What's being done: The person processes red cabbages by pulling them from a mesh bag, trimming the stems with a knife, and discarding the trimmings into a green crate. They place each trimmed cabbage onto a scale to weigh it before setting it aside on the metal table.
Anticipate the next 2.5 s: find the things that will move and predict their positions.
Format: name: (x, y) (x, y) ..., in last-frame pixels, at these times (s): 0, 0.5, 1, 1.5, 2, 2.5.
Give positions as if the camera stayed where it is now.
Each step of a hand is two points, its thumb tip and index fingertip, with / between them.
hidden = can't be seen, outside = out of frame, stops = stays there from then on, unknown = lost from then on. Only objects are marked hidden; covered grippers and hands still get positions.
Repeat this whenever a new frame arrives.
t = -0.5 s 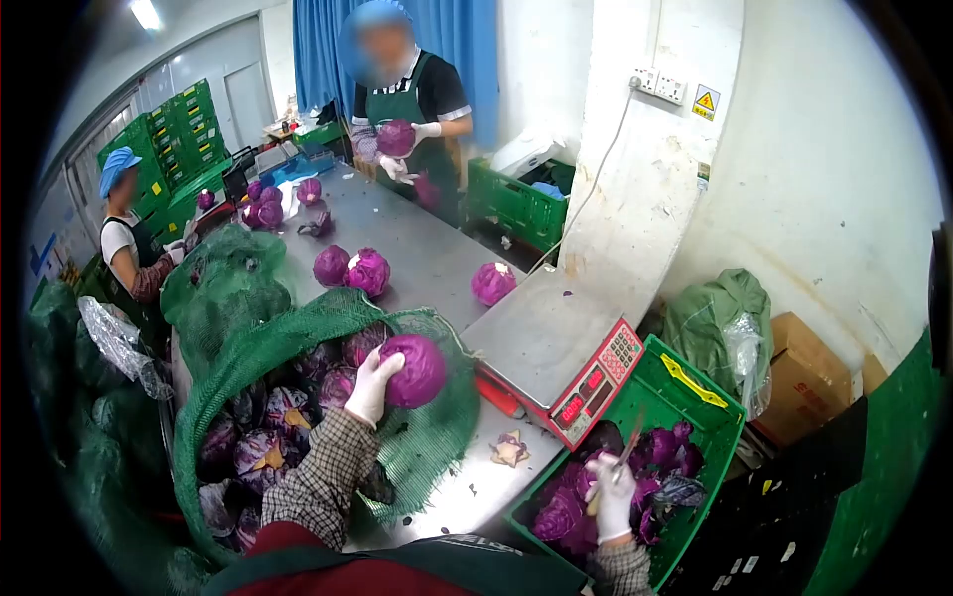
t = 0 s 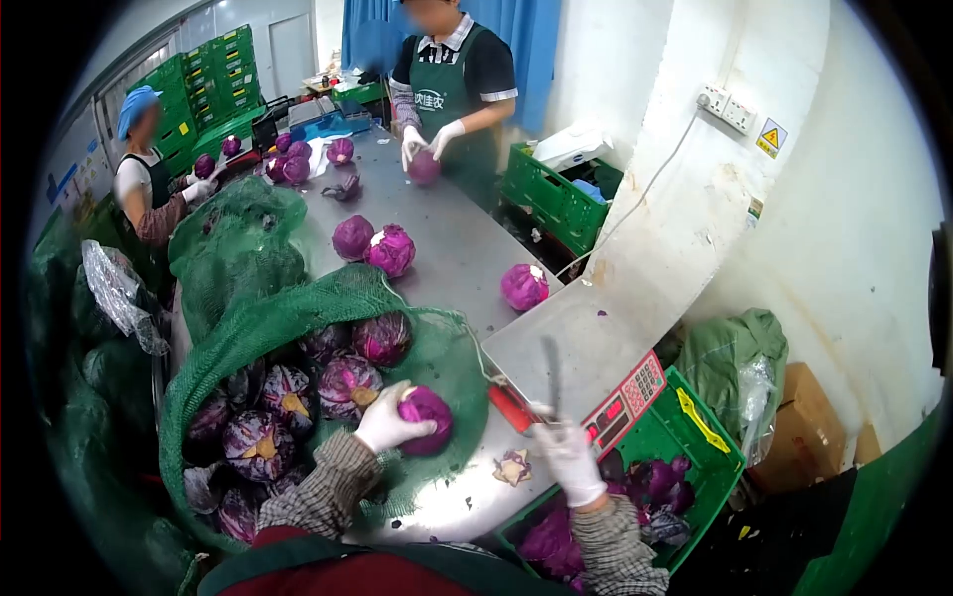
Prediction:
trimmed red cabbage: (421, 420) (401, 443) (399, 445) (398, 446) (400, 446) (395, 439)
knife: (554, 390) (445, 399) (485, 448) (613, 492) (672, 444) (502, 460)
left hand: (435, 430)/(404, 384) (408, 453)/(381, 409) (408, 452)/(381, 408) (409, 450)/(382, 407) (410, 452)/(382, 409) (361, 412)/(386, 402)
right hand: (535, 424)/(537, 402) (436, 424)/(439, 414) (476, 469)/(483, 447) (582, 512)/(601, 494) (653, 449)/(666, 431) (484, 483)/(484, 469)

